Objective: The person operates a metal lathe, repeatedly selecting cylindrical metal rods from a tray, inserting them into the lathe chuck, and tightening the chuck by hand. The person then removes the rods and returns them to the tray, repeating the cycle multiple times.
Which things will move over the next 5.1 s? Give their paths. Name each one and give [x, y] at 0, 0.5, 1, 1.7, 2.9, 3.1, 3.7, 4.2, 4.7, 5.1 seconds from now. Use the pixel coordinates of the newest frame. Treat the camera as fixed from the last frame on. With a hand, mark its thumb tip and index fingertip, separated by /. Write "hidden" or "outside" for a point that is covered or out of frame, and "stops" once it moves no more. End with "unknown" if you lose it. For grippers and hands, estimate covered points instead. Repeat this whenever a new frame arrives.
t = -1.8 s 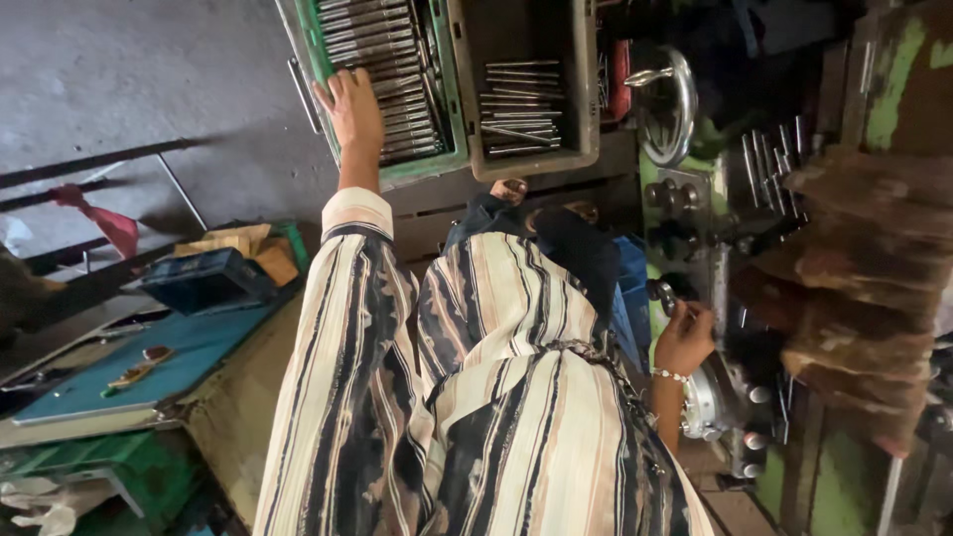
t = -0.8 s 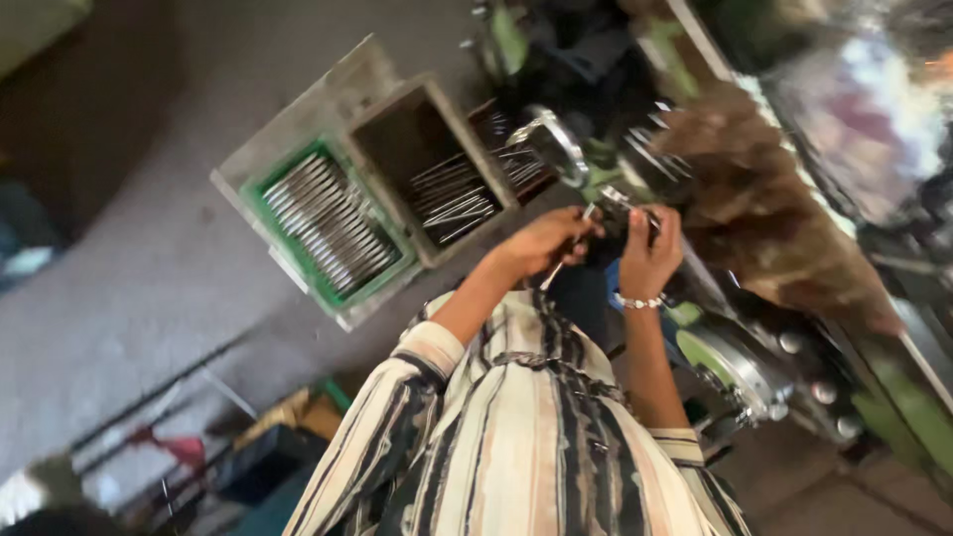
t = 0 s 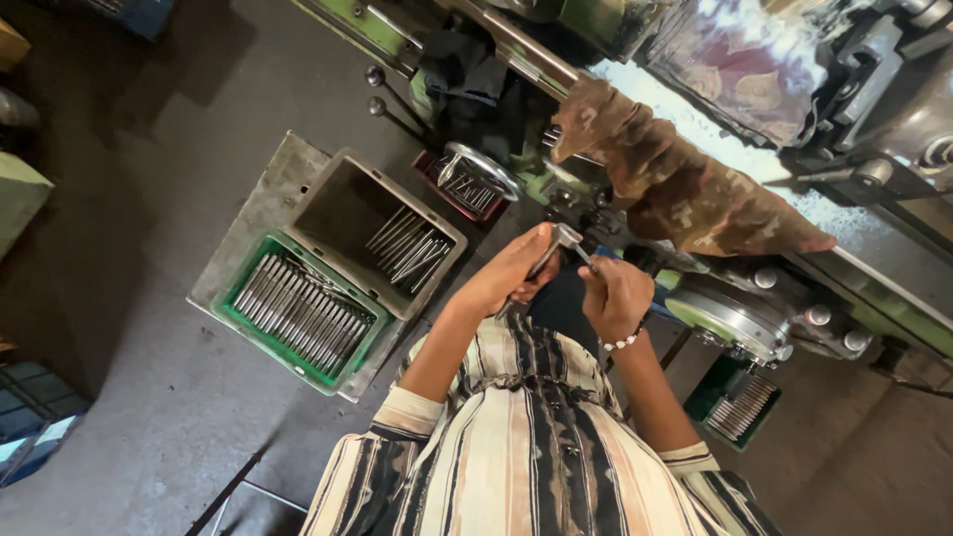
steel rod: [541, 265] [545, 272] [589, 253] hidden outside outside [913, 72] [864, 48] [868, 33] [887, 30]
steel rod: hidden hidden hidden hidden outside outside outside [952, 4] [918, 39] [939, 33]
metal ring clamp with screw: [569, 238] [569, 249] [598, 240] [725, 284] outside outside [889, 18] [852, 11] [822, 5] [835, 5]
metal ring clamp with screw: hidden hidden hidden hidden outside outside outside outside [878, 4] [897, 0]
left hand: [543, 224]/[556, 254] [545, 222]/[580, 240] [567, 236]/[584, 243] [655, 295]/[655, 256] [930, 144]/[896, 162] outside [818, 44]/[815, 52] [781, 20]/[780, 19] [762, 36]/[760, 32] [772, 39]/[766, 40]
right hand: [582, 261]/[596, 261] [573, 273]/[588, 266] [596, 269]/[613, 265] [653, 260]/[644, 286] outside outside outside outside outside outside

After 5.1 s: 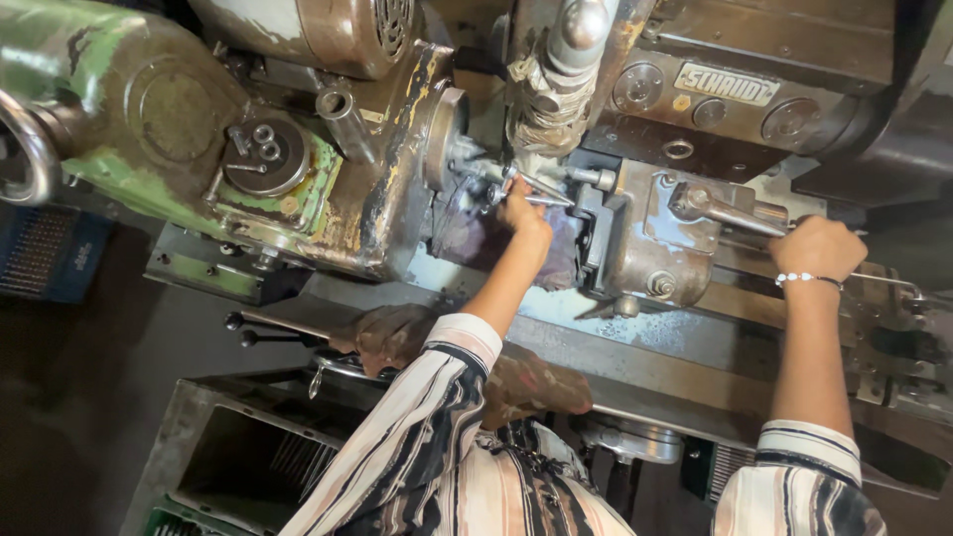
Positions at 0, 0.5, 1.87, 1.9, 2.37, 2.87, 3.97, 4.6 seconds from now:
steel rod: [542, 188] [524, 168] [509, 175] [509, 175] [509, 175] [509, 175] hidden hidden
steel rod: [545, 203] [533, 181] [491, 227] [486, 227] [301, 265] [236, 511] outside outside
metal ring clamp with screw: [509, 173] [497, 160] [471, 167] [471, 167] [471, 167] [471, 167] hidden hidden
metal ring clamp with screw: [496, 195] [482, 179] [459, 191] [459, 189] [310, 252] [235, 504] outside outside
thin metal tightening pin: hidden hidden [835, 507] [823, 535] hidden hidden hidden hidden
tailstock lever with black knob: [740, 219] [745, 223] [714, 237] [714, 237] [714, 237] [714, 237] [714, 237] hidden
left hand: [519, 179]/[517, 179] [506, 159]/[503, 159] [465, 172]/[481, 175] [466, 171]/[482, 176] [372, 243]/[342, 223] [307, 442]/[306, 443] [281, 464]/[283, 469] [258, 462]/[271, 467]
right hand: [777, 247]/[804, 243] [785, 246]/[807, 244] [834, 490]/[810, 480] [822, 514]/[796, 503] [600, 370]/[610, 359] [410, 423]/[405, 427] [312, 427]/[323, 445] [268, 483]/[255, 469]

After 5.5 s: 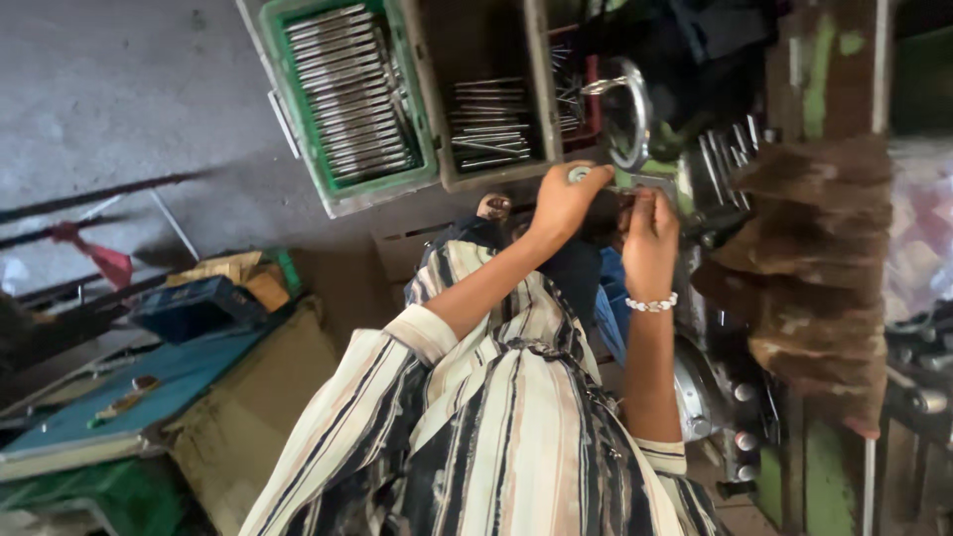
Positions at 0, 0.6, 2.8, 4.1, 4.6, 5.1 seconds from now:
steel rod: [576, 177] [580, 201] hidden hidden hidden hidden
steel rod: hidden hidden [386, 96] [744, 347] [817, 383] [913, 436]
metal ring clamp with screw: [581, 176] [638, 191] [510, 431] [783, 346] [833, 382] [850, 462]
thin metal tightening pin: [625, 191] [670, 223] hidden hidden hidden hidden
left hand: [607, 170]/[600, 187] [595, 197]/[581, 186] [395, 120]/[396, 105] [784, 330]/[773, 350] [838, 386]/[836, 381] [893, 507]/[941, 492]
right hand: [646, 193]/[625, 208] [657, 208]/[661, 210] [517, 464]/[521, 472] [774, 382]/[788, 390] [825, 433]/[828, 426] [840, 447]/[812, 457]

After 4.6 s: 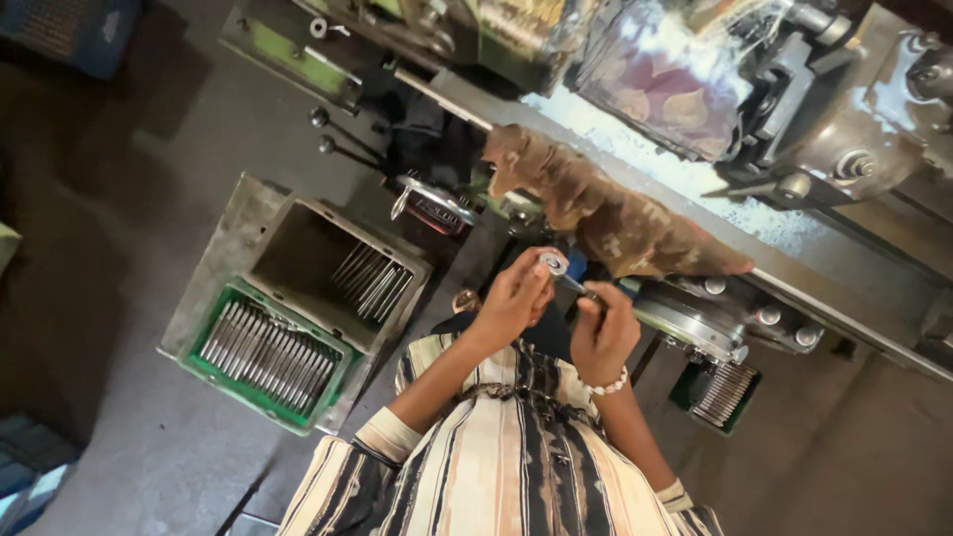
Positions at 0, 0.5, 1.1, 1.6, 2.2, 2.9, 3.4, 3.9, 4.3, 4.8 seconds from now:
steel rod: hidden [716, 31] [716, 31] [716, 31] [716, 31] [724, 111] [706, 75] [720, 65] [713, 61] [671, 96]
steel rod: [545, 274] [618, 248] [722, 211] [823, 149] [755, 118] [740, 96] [717, 48] [736, 45] [729, 43] [753, 29]
metal ring clamp with screw: hidden hidden outside outside outside [725, 59] [688, 54] [685, 55] [682, 49] [719, 19]
metal ring clamp with screw: [554, 264] [650, 289] [785, 159] [867, 121] [764, 56] [720, 63] [694, 33] [695, 27] [685, 24] [708, 8]
thin metal tightening pin: hidden hidden [817, 199] outside hidden hidden hidden hidden hidden outside
tailstock lever with black knob: hidden outside outside outside outside [935, 173] [947, 167] outside outside outside
left hand: [547, 266]/[561, 260] [663, 298]/[672, 260] [806, 188]/[780, 202] [896, 149]/[854, 171] [783, 70]/[776, 73] [734, 52]/[732, 48] [711, 26]/[704, 28] [706, 27]/[700, 32] [696, 21]/[693, 25] [714, 35]/[704, 31]
right hand: [587, 295]/[593, 287] [669, 279]/[659, 304] [805, 222]/[833, 206] [935, 146]/[948, 168] outside outside outside outside outside outside

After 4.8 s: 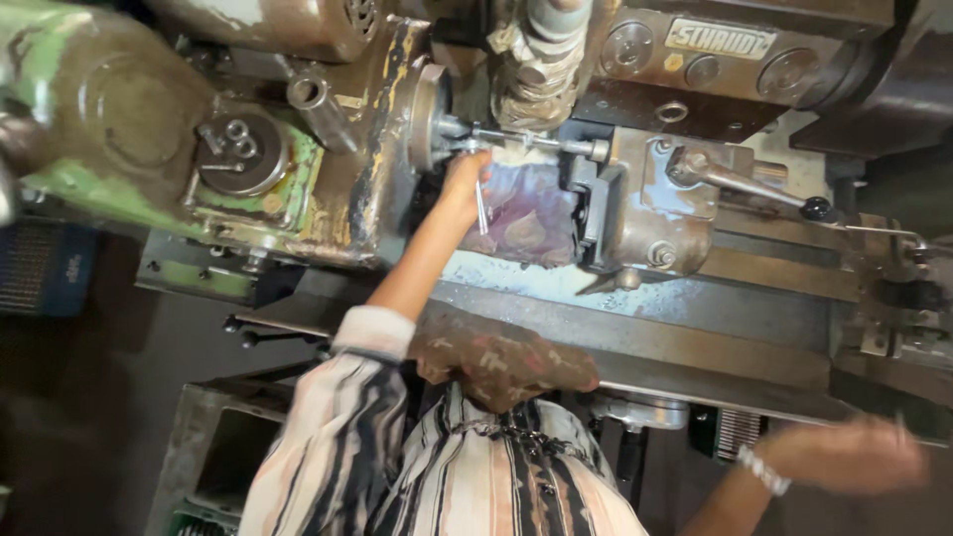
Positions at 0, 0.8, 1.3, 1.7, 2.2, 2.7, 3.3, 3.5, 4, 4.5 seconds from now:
steel rod: [481, 205] [247, 485] [269, 461] [268, 482] [220, 475] [261, 526] [275, 485] [280, 504] stops
steel rod: hidden hidden hidden hidden hidden hidden hidden hidden outside [262, 535]
metal ring clamp with screw: [474, 149] [252, 470] [276, 453] [282, 470] [314, 454] [225, 500] [371, 464] [378, 472] [382, 482] [382, 488]
left hand: [489, 152]/[483, 149] [286, 442]/[284, 455] [311, 413]/[310, 433] [315, 434]/[302, 455] [316, 438]/[310, 447] [255, 452]/[295, 453] [301, 481]/[291, 455] [278, 511]/[268, 492] outside/[239, 535] outside
right hand: [883, 424]/[884, 414] [453, 424]/[457, 424] [350, 398]/[345, 409] [353, 412]/[349, 425] [374, 414]/[375, 434] [278, 465]/[290, 455] [433, 426]/[448, 422] [439, 435]/[451, 430] [441, 436]/[449, 432] [441, 441]/[448, 437]

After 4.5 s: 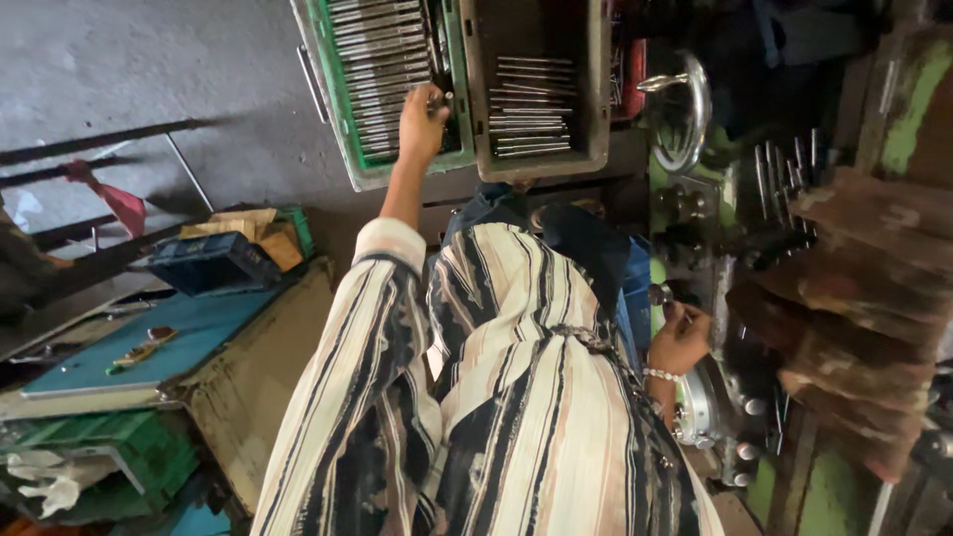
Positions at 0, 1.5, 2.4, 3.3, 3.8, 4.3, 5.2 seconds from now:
steel rod: [438, 98] [822, 339] [719, 327] [900, 470] outside outside outside
metal ring clamp with screw: [661, 298] [830, 359] [818, 319] outside outside outside outside
left hand: [442, 113]/[435, 96] [847, 413]/[891, 374] [807, 309]/[775, 307] outside/[938, 481] outside outside outside
right hand: [675, 303]/[680, 307] [802, 347]/[776, 342] [835, 375]/[864, 372] outside outside outside outside

